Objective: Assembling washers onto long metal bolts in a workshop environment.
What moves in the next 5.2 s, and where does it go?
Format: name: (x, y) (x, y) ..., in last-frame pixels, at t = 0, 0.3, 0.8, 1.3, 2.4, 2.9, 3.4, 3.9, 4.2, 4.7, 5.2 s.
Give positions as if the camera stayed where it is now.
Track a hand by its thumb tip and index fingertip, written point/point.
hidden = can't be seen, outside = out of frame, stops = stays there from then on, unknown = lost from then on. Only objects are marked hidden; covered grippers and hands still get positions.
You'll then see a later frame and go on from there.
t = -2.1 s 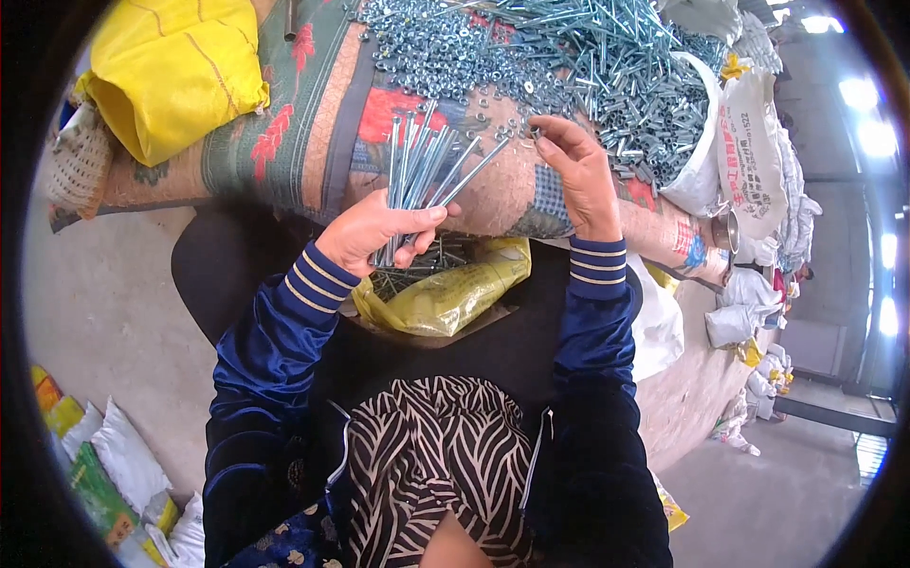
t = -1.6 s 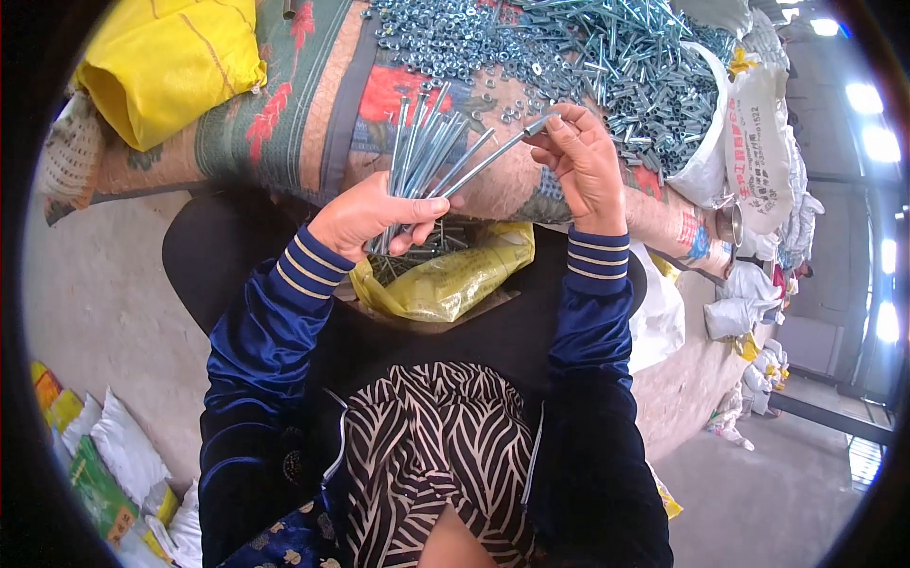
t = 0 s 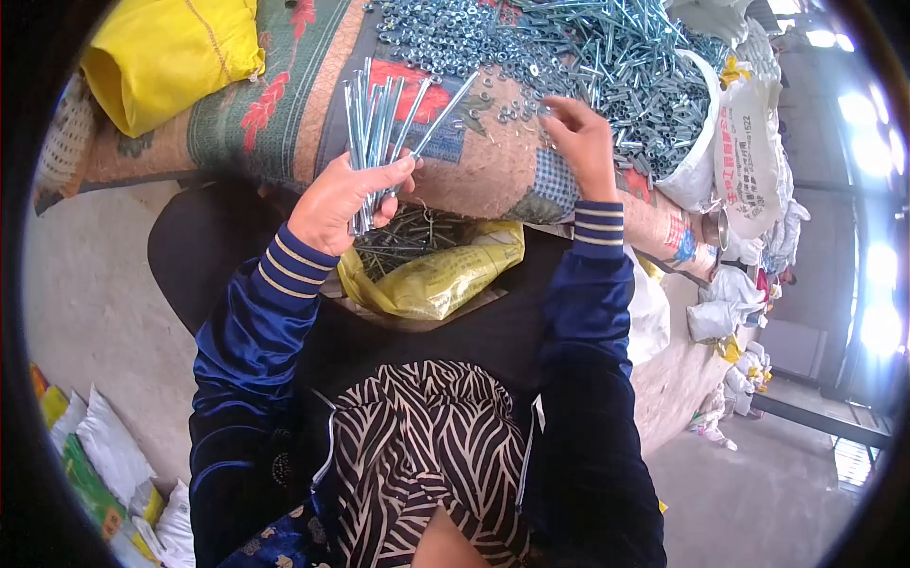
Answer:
bunch of long metal bolts: (371, 145) (372, 143) (386, 150) (365, 139) (383, 134) (379, 130) (376, 129) (377, 127) (387, 134) (373, 144) (385, 154)
long metal bolt: (442, 116) (441, 122) (458, 150) (441, 113) (476, 146) (474, 142) (470, 140) (472, 139) (479, 141) (447, 224) hidden
long metal bolt: hidden hidden hidden hidden hidden hidden hidden hidden hidden (417, 131) (447, 156)
small metal washer: hidden (531, 114) (506, 113) (433, 126) (448, 159) (441, 158) (439, 155) (437, 156) hidden hidden hidden
left hand: (409, 160)/(412, 163) (410, 163)/(411, 161) (423, 182)/(419, 177) (408, 159)/(404, 156) (417, 175)/(414, 168) (415, 175)/(410, 167) (415, 170)/(409, 163) (413, 170)/(409, 164) (419, 174)/(415, 167) (406, 162)/(406, 167) (421, 179)/(421, 187)
right hand: (547, 122)/(549, 114) (538, 116)/(541, 109) (518, 114)/(515, 101) (477, 66)/(489, 57) (485, 122)/(469, 122) (480, 123)/(470, 122) (473, 125)/(471, 122) (467, 132)/(458, 125) (442, 148)/(442, 142) (539, 148)/(545, 134) (544, 115)/(537, 109)

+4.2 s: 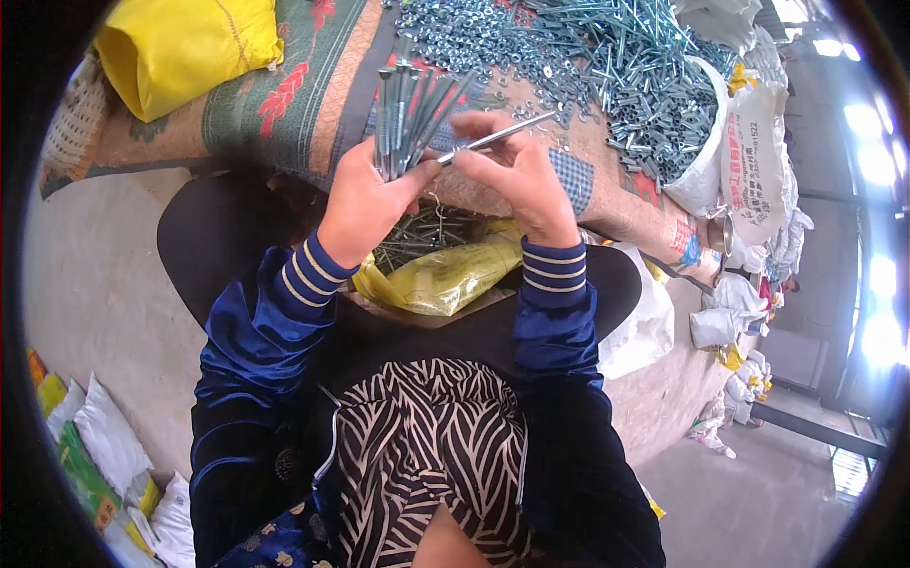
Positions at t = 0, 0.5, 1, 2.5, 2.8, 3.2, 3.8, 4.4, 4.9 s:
bunch of long metal bolts: (404, 128) (389, 137) (401, 147) (388, 137) (389, 139) (388, 138) (397, 138) (384, 122) (383, 121)
long metal bolt: (495, 138) (460, 219) hidden hidden hidden hidden hidden hidden hidden
long metal bolt: hidden (433, 126) (462, 152) (445, 145) (447, 151) (446, 148) (451, 155) (432, 135) (435, 128)
short metal sleeve: hidden hidden (543, 119) (402, 187) (404, 192) (402, 190) (404, 195) (410, 167) (411, 166)
left hand: (434, 168)/(430, 161) (422, 156)/(421, 161) (436, 173)/(436, 181) (425, 157)/(425, 165) (430, 164)/(427, 171) (428, 161)/(425, 164) (434, 167)/(429, 174) (426, 137)/(429, 142) (426, 135)/(430, 141)
right hand: (458, 143)/(458, 137) (551, 148)/(557, 134) (557, 115)/(549, 109) (545, 118)/(546, 109) (545, 115)/(545, 107) (567, 123)/(569, 114) (513, 118)/(511, 107) (462, 93)/(455, 82) (484, 77)/(484, 72)

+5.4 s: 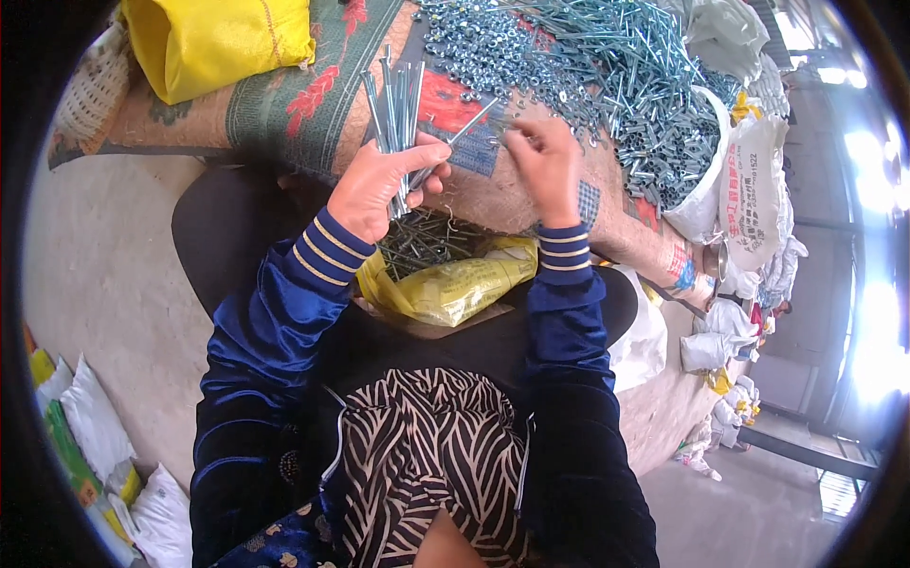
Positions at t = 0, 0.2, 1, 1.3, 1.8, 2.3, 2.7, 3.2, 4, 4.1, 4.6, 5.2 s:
bunch of long metal bolts: (397, 131) (402, 134) (396, 129) (407, 137) (406, 139) (423, 155) (430, 144) (433, 144) (449, 150) (441, 146) (430, 145) (424, 162)
long metal bolt: (458, 135) (464, 145) (456, 137) (465, 152) (473, 172) (516, 161) (517, 159) (514, 159) (509, 157) (516, 155) (510, 169) hidden
short metal sleeve: (421, 177) (421, 185) (416, 179) (422, 188) (438, 188) (474, 177) (473, 171) (470, 173) (465, 168) (464, 166) (466, 198) hidden
small metal washer: hidden hidden (446, 148) (455, 159) (472, 166) (489, 172) (489, 168) (487, 169) (482, 163) (481, 161) hidden hidden
small hex nut: hidden hidden hidden (518, 114) (510, 137) (501, 167) (502, 162) (497, 165) (489, 160) (488, 160) hidden hidden
left hand: (444, 150)/(439, 149) (446, 158)/(441, 158) (442, 153)/(435, 152) (449, 164)/(443, 164) (449, 144)/(450, 162) (459, 181)/(453, 187) (459, 184)/(453, 178) (458, 184)/(454, 178) (448, 182)/(442, 170) (449, 182)/(444, 171) (454, 176)/(446, 179) (452, 178)/(451, 190)
right hand: (520, 132)/(523, 126) (522, 125)/(525, 118) (512, 91)/(523, 92) (525, 106)/(526, 97) (485, 164)/(488, 155) (516, 149)/(511, 139) (542, 130)/(523, 134) (537, 133)/(513, 142) (475, 159)/(476, 156) (497, 146)/(487, 151) (485, 190)/(489, 177) (622, 180)/(631, 184)

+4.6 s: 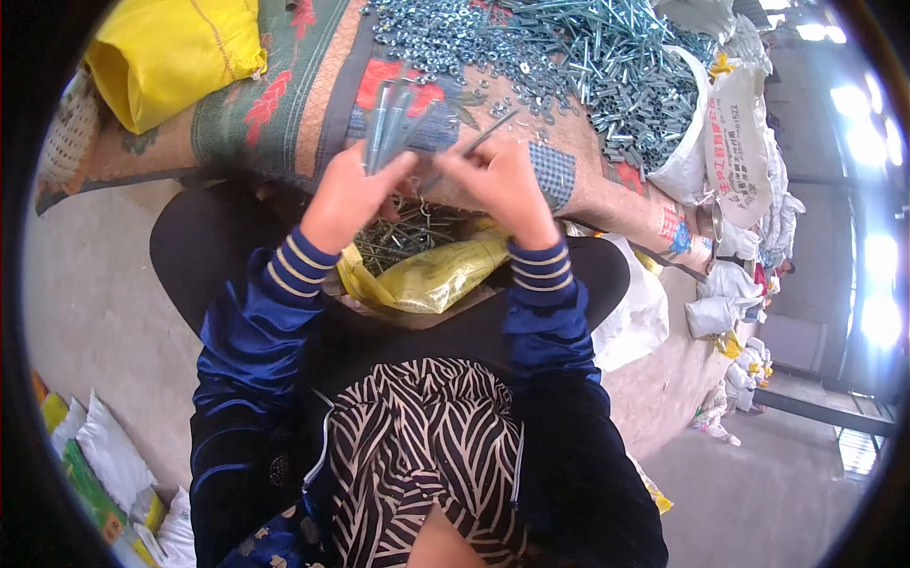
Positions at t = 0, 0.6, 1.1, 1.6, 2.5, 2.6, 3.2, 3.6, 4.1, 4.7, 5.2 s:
bunch of long metal bolts: (387, 132) (383, 150) (395, 165) (376, 144) (377, 145) (377, 145) (352, 130) (353, 132) (362, 137) (379, 143) (402, 137)
long metal bolt: hidden hidden (454, 169) (422, 150) (423, 156) (424, 156) (405, 127) (405, 133) (415, 145) (461, 127) (485, 127)
short metal sleeve: hidden (617, 148) (493, 140) (390, 188) (391, 192) (391, 192) (379, 171) (379, 173) (381, 182) (425, 152) (446, 155)
small metal washer: hidden hidden hidden hidden (492, 108) (479, 114) hidden hidden hidden (439, 142) (459, 146)
small hex nut: hidden hidden hidden hidden hidden hidden hidden hidden (451, 110) (463, 124) (473, 137)
left hand: (414, 159)/(408, 164) (412, 162)/(415, 175) (430, 195)/(425, 197) (410, 158)/(411, 171) (412, 163)/(413, 169) (413, 163)/(413, 170) (395, 139)/(394, 142) (394, 142)/(393, 145) (401, 151)/(398, 157) (407, 149)/(411, 165) (428, 169)/(428, 170)
right hand: (450, 169)/(454, 156) (599, 145)/(609, 148) (493, 143)/(487, 137) (540, 131)/(546, 124) (508, 101)/(509, 105) (500, 105)/(500, 106) (439, 79)/(448, 66) (428, 83)/(438, 76) (458, 110)/(448, 97) (489, 103)/(468, 111) (527, 96)/(506, 99)

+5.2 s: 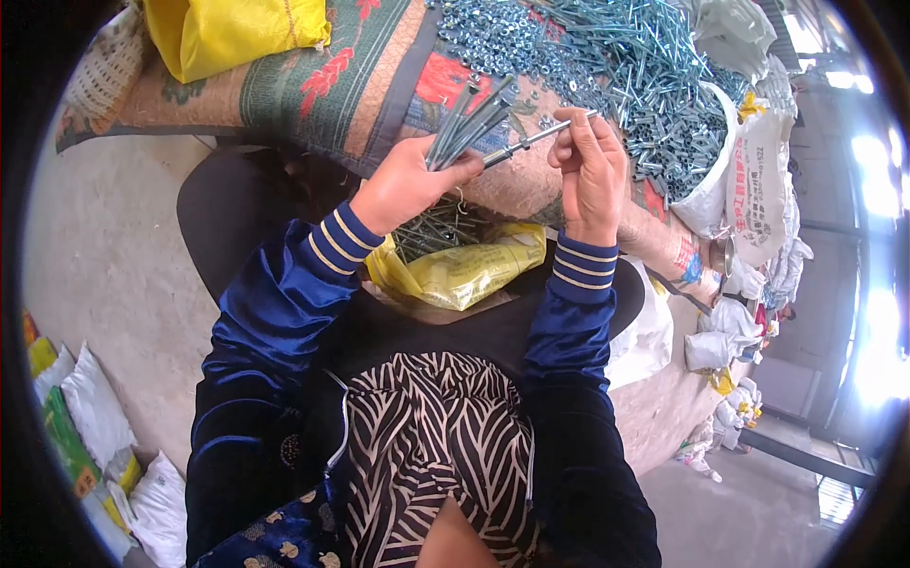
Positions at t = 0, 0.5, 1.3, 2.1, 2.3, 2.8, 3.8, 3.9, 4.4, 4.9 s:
bunch of long metal bolts: (458, 132) (452, 125) (449, 122) (458, 123) (463, 137) (435, 140) (440, 144) (438, 146) (422, 132) (422, 132)
long metal bolt: (539, 136) (524, 138) (521, 138) (530, 140) (528, 135) hidden hidden hidden hidden hidden
long metal bolt: hidden hidden hidden hidden hidden (466, 142) (474, 173) (473, 170) (471, 134) (471, 129)
short metal sleeve: (498, 156) (481, 153) (478, 152) (485, 153) (481, 147) hidden hidden hidden hidden hidden
small metal washer: (512, 151) (497, 149) (492, 148) (498, 150) hidden hidden hidden hidden hidden hidden
small hex nut: (526, 143) (510, 142) (502, 142) (505, 147) hidden hidden hidden hidden hidden hidden
left hand: (480, 167)/(477, 168) (470, 161)/(465, 160) (467, 163)/(460, 162) (473, 167)/(467, 167) (463, 162)/(455, 153) (464, 159)/(462, 171) (474, 165)/(471, 179) (472, 160)/(469, 175) (456, 150)/(460, 156) (453, 144)/(453, 148)
right hand: (581, 114)/(560, 114) (513, 125)/(509, 138) (519, 127)/(518, 135) (516, 133)/(511, 126) (500, 139)/(495, 145) (639, 174)/(652, 184) (486, 165)/(488, 153) (474, 174)/(474, 166) (583, 126)/(589, 122) (552, 123)/(556, 119)

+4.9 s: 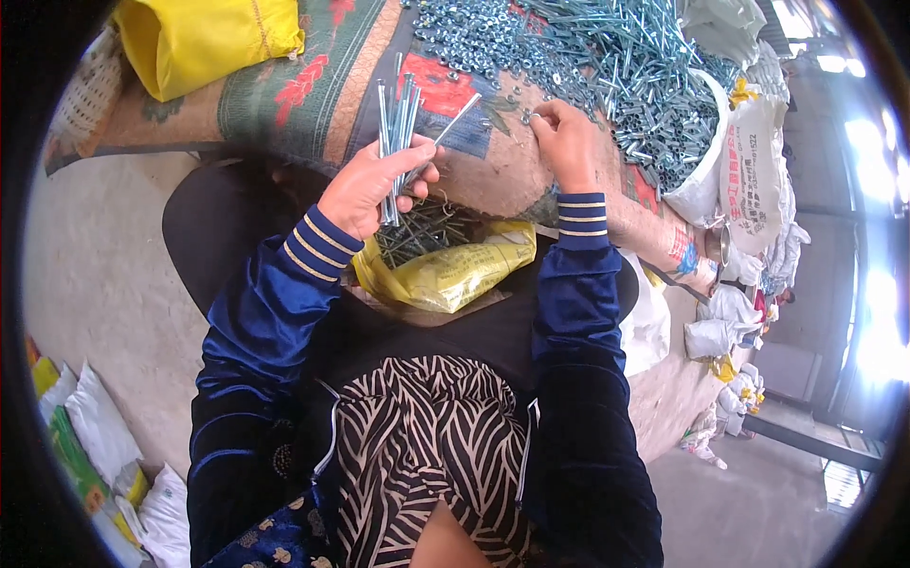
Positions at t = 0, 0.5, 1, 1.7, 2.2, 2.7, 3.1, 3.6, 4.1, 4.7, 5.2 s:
bunch of long metal bolts: (397, 138) (405, 146) (382, 130) (402, 138) (417, 145) (409, 129) (412, 129) (412, 126) (414, 125) (413, 125) (432, 133)
long metal bolt: (446, 131) (461, 152) (444, 120) (458, 155) (503, 135) (493, 136) (490, 138) (487, 135) (486, 137) (487, 135) (499, 143)
short metal sleeve: hidden hidden hidden hidden (468, 158) (453, 155) (451, 158) (448, 155) (447, 155) (446, 154) (458, 163)
small metal washer: (533, 116) (500, 124) (431, 136) (462, 142) (485, 148) (470, 148) (468, 150) (467, 146) (467, 146) (462, 146) (475, 154)
small hex nut: hidden hidden hidden (499, 126) (492, 141) (486, 140) (482, 142) (477, 140) (475, 142) (471, 141) (482, 151)
left hand: (428, 147)/(429, 151) (443, 167)/(440, 169) (422, 140)/(422, 140) (438, 160)/(439, 161) (446, 167)/(442, 182) (440, 173)/(433, 165) (441, 177)/(434, 164) (438, 175)/(434, 162) (438, 175)/(431, 164) (437, 175)/(431, 162) (446, 180)/(442, 164)
right hand: (533, 118)/(536, 113) (509, 122)/(505, 108) (489, 70)/(498, 53) (500, 123)/(501, 115) (499, 124)/(496, 121) (500, 123)/(494, 122) (505, 118)/(495, 112) (499, 121)/(495, 116) (498, 122)/(497, 109) (495, 126)/(488, 116) (503, 119)/(488, 117)

